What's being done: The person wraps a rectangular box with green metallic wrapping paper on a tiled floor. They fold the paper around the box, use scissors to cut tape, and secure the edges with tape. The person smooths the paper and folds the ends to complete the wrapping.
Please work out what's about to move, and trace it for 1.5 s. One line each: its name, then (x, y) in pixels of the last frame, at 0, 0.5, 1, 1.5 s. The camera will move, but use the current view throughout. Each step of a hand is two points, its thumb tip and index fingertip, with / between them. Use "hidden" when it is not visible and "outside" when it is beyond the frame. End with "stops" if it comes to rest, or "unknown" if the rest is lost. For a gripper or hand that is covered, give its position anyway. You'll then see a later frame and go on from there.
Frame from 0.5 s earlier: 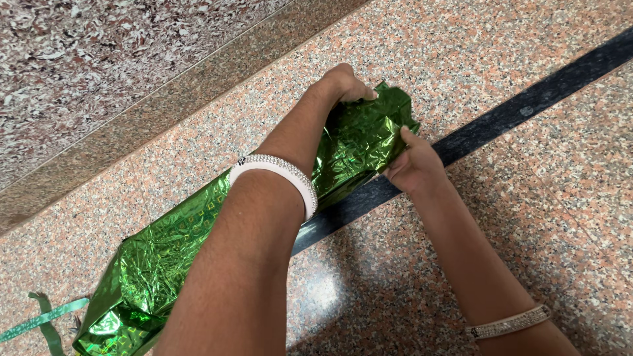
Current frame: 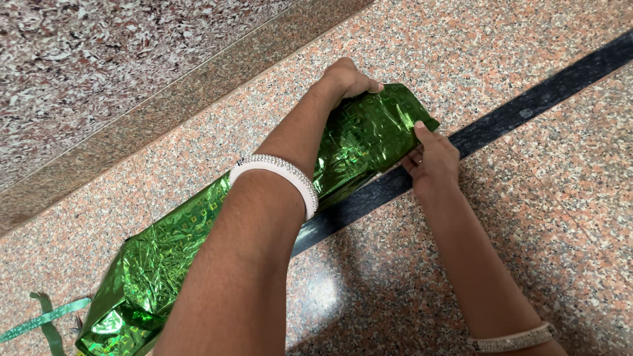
left hand: (381, 88)/(356, 78) (370, 86)/(354, 78) (371, 84)/(356, 84) (383, 82)/(372, 77)
right hand: (419, 124)/(417, 129) (413, 135)/(404, 134) (393, 132)/(394, 144) (404, 130)/(398, 139)

